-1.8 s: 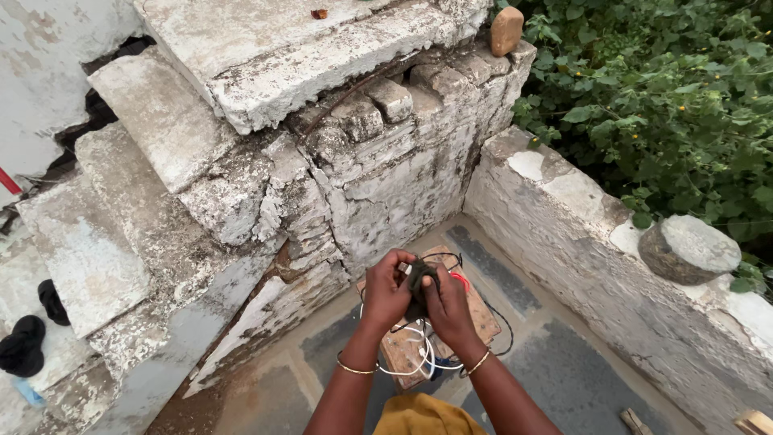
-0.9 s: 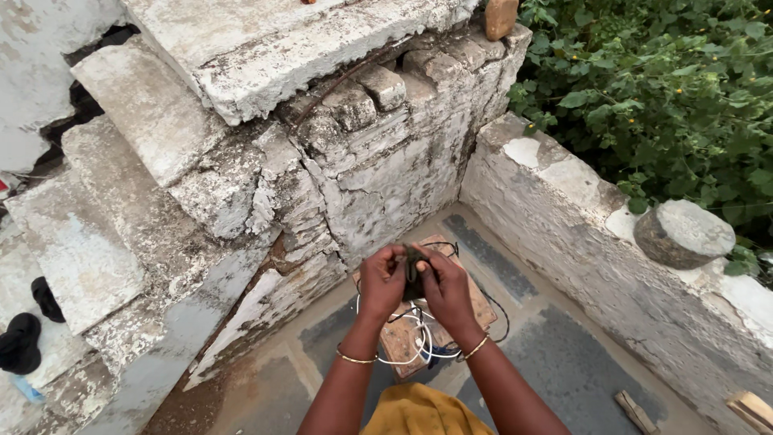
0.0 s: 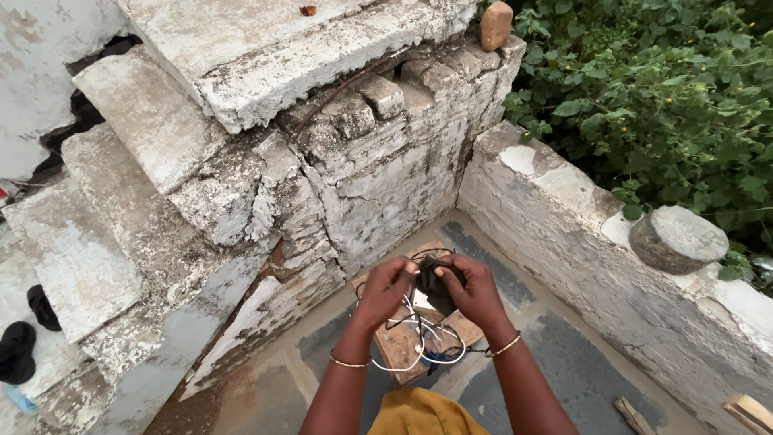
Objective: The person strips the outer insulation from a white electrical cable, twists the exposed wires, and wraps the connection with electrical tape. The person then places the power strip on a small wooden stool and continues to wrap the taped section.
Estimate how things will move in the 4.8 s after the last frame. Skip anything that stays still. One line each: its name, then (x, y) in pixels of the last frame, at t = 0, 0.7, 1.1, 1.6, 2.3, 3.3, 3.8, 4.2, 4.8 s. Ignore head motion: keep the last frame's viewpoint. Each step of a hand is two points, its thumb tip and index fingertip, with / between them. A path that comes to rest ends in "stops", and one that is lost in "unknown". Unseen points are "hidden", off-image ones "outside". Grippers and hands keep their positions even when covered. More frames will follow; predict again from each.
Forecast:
white cable: (409, 302) (406, 286) (414, 258) (411, 269) (401, 260) (377, 248) (399, 229) (415, 275) (435, 260)
dark cloth: (435, 284) (423, 277) (462, 270) (438, 277) (427, 253) (429, 253) (512, 281) (442, 258) (498, 261)
left hand: (414, 266)/(415, 276) (398, 254)/(402, 271) (380, 254)/(386, 272) (413, 256)/(411, 273) (416, 254)/(402, 263) (329, 260)/(331, 274) (367, 241)/(374, 253) (429, 273)/(426, 278) (377, 270)/(376, 270)
right hand: (440, 271)/(439, 266) (429, 265)/(426, 257) (469, 255)/(468, 251) (445, 266)/(444, 261) (442, 255)/(432, 248) (441, 245)/(442, 237) (540, 271)/(527, 267) (463, 263)/(456, 254) (512, 250)/(509, 244)

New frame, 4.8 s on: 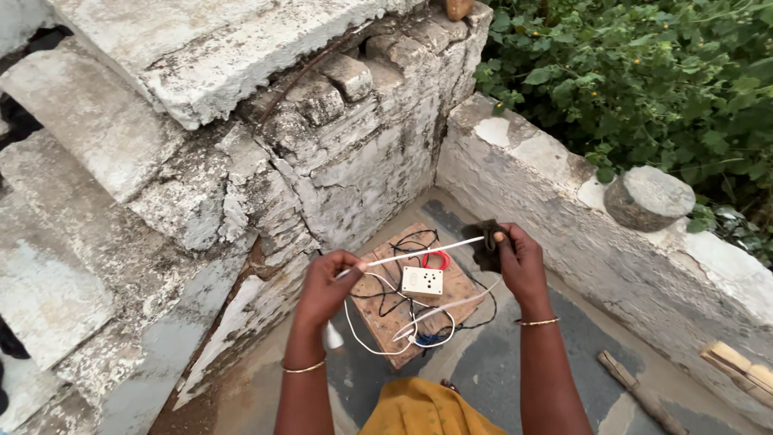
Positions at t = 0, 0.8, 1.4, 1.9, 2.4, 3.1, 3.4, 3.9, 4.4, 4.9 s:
white cable: (423, 251) (397, 269) (411, 269) (434, 258) (432, 264) (432, 258) (434, 269) (433, 270) (430, 263) (431, 262)
dark cloth: (486, 245) (439, 280) (447, 275) (472, 264) (483, 268) (478, 270) (458, 274) (453, 276) (462, 274) (472, 272)
left hand: (364, 267)/(364, 268) (407, 265)/(408, 263) (428, 261)/(420, 274) (423, 263)/(417, 266) (400, 249)/(400, 262) (403, 247)/(405, 263) (426, 251)/(428, 272) (428, 257)/(434, 270) (413, 250)/(417, 267) (405, 248)/(399, 265)
right hand: (499, 233)/(495, 227) (434, 267)/(429, 266) (445, 264)/(444, 261) (473, 253)/(469, 254) (480, 253)/(478, 255) (476, 257)/(477, 260) (460, 264)/(464, 265) (453, 267)/(455, 264) (465, 262)/(459, 263) (473, 259)/(477, 257)

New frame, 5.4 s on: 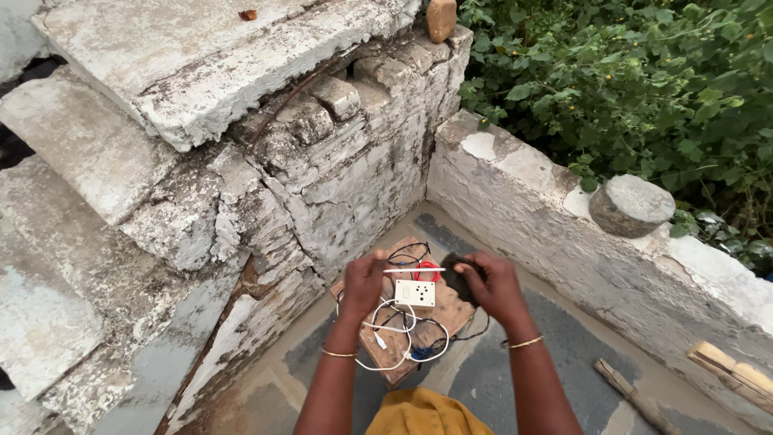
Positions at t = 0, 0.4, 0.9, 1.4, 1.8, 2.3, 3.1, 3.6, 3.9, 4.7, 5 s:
white cable: (417, 269) (422, 279) (413, 267) (427, 266) (441, 263) (431, 288) (407, 342) (408, 342) (451, 284) (413, 258) (415, 256)
dark cloth: (459, 277) (437, 287) (443, 291) (453, 275) (466, 257) (456, 282) (445, 292) (440, 289) (450, 276) (459, 282) (458, 279)
left hand: (385, 252)/(391, 270) (426, 262)/(421, 277) (402, 261)/(392, 268) (430, 271)/(424, 274) (439, 271)/(439, 258) (438, 262)/(438, 260) (438, 269)/(433, 274) (434, 271)/(433, 264) (429, 267)/(430, 265) (369, 242)/(372, 243) (390, 250)/(380, 240)
right hand: (458, 267)/(459, 266) (434, 274)/(437, 268) (451, 285)/(438, 270) (470, 261)/(466, 259) (499, 247)/(477, 240) (467, 260)/(453, 272) (446, 276)/(444, 274) (450, 268)/(446, 270) (469, 257)/(461, 256) (455, 272)/(458, 279) (456, 268)/(459, 270)

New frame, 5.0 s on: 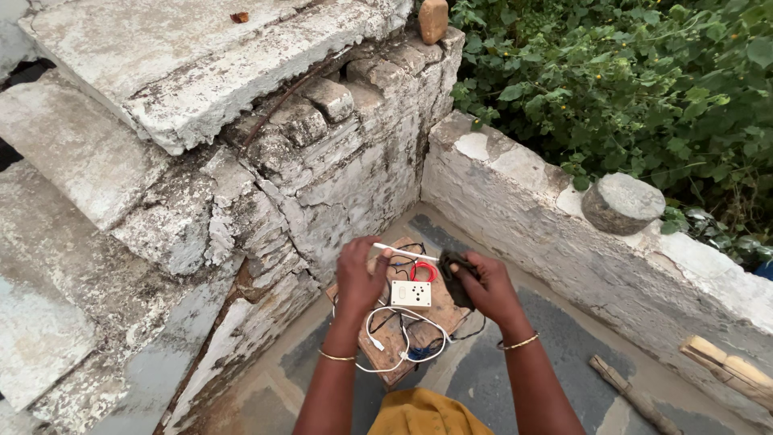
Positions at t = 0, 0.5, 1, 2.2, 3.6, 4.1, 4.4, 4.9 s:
white cable: (413, 255) (417, 275) (421, 265) (405, 259) stops
dark cloth: (457, 278) (443, 288) (448, 277) (430, 268) (437, 272) (434, 275) (456, 271) (446, 273)
left hand: (389, 249)/(378, 239) (414, 258)/(411, 265) (411, 264)/(402, 273) (410, 261)/(406, 266) (384, 261)/(385, 270) (408, 267)/(405, 268) (379, 267)/(377, 271) (385, 263)/(385, 267)
right hand: (455, 267)/(457, 270) (439, 278)/(444, 277) (446, 267)/(447, 266) (428, 257)/(425, 250) (433, 259)/(428, 253) (428, 262)/(424, 257) (451, 255)/(447, 250) (439, 261)/(435, 254)

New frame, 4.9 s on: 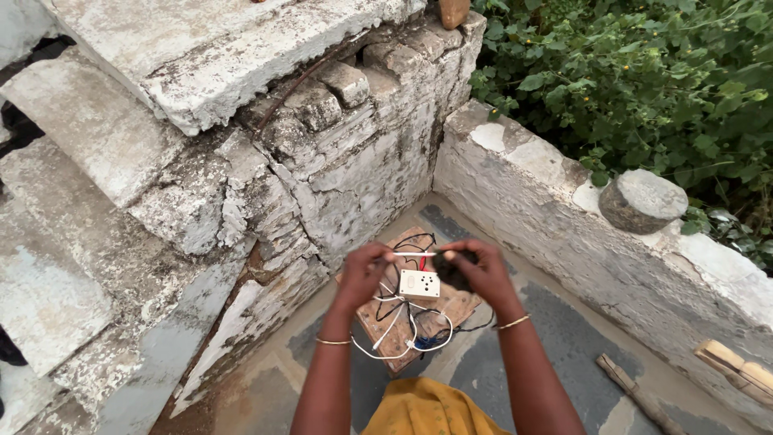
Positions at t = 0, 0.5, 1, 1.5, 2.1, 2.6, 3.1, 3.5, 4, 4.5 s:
white cable: (414, 254) (407, 265) (414, 253) (415, 257) (403, 254) (401, 253) (441, 287) (417, 307) (406, 310) (397, 307)
dark cloth: (454, 268) (440, 271) (455, 267) (439, 270) (436, 271) (473, 241) (439, 259) (434, 266) (411, 271) (404, 270)
left hand: (393, 256)/(393, 259) (416, 271)/(409, 273) (387, 256)/(387, 262) (412, 259)/(408, 262) (383, 253)/(387, 259) (395, 259)/(398, 261) (432, 296)/(432, 291) (411, 264)/(407, 266) (402, 260)/(400, 256) (393, 253)/(395, 251)
right hand: (448, 256)/(444, 249) (435, 257)/(432, 252) (450, 253)/(445, 246) (436, 257)/(433, 250) (438, 253)/(434, 252) (498, 230)/(488, 232) (458, 241)/(441, 241) (437, 248)/(425, 252) (413, 258)/(409, 256) (417, 249)/(404, 254)

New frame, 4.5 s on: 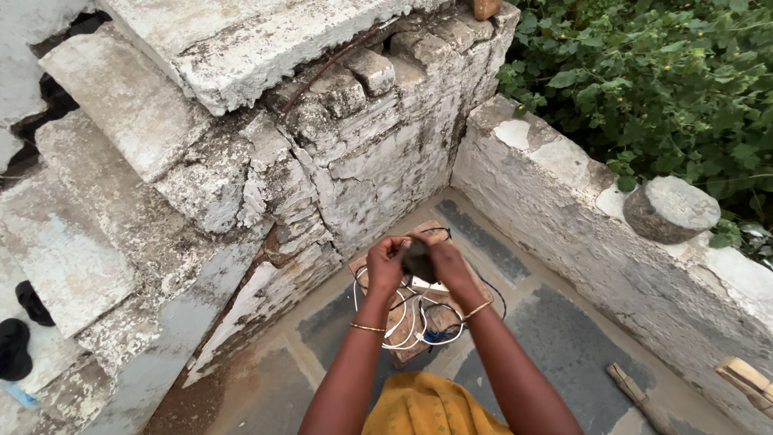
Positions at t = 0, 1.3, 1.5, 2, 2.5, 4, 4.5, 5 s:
white cable: (408, 296) (338, 301) (327, 288) (338, 248) (351, 237) (374, 253) (341, 260) (335, 271)
dark cloth: (418, 260) (448, 249) (389, 255) (387, 251) (423, 244) (466, 266) (482, 272) (463, 282)
left hand: (408, 242)/(410, 241) (216, 273)/(217, 274) (314, 252)/(314, 247) (324, 251)/(324, 251) (334, 256)/(331, 246) (351, 250)/(357, 255) (322, 258)/(326, 262) (312, 270)/(306, 266)
right hand: (432, 240)/(419, 245) (455, 231)/(454, 231) (392, 239)/(394, 238) (391, 235)/(392, 232) (428, 228)/(429, 230) (471, 244)/(474, 255) (490, 253)/(492, 261) (468, 270)/(476, 265)

